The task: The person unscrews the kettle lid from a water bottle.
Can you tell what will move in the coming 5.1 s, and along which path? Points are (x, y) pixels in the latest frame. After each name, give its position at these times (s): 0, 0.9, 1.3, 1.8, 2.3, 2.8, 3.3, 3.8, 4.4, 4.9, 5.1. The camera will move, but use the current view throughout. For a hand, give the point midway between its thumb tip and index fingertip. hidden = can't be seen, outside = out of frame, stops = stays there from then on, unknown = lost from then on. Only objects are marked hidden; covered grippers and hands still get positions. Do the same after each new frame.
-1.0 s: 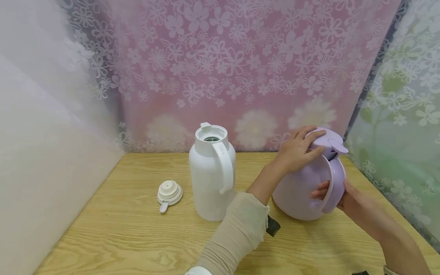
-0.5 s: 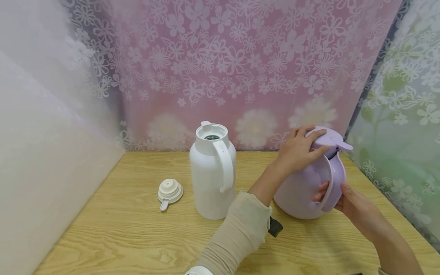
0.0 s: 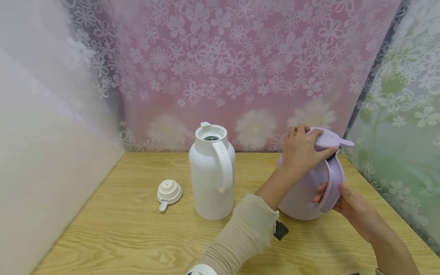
purple kettle lid: (323, 140) (321, 140) (322, 134) (316, 125) (300, 134) (286, 149) (277, 166) (268, 179) (266, 192) (265, 199) (265, 199)
left hand: (333, 139) (324, 138) (326, 131) (321, 122) (303, 130) (290, 146) (280, 163) (271, 175) (269, 186) (268, 190) (267, 191)

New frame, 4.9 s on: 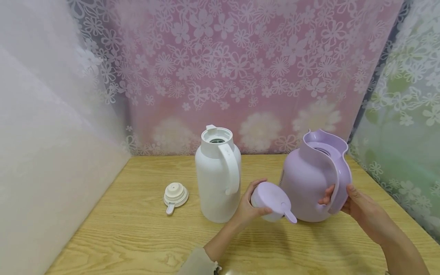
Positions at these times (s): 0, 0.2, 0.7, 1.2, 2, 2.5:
purple kettle lid: (271, 201) (271, 201) (270, 203) (276, 208) (270, 218) (268, 218)
left hand: (273, 192) (272, 192) (278, 197) (286, 208) (282, 221) (279, 223)

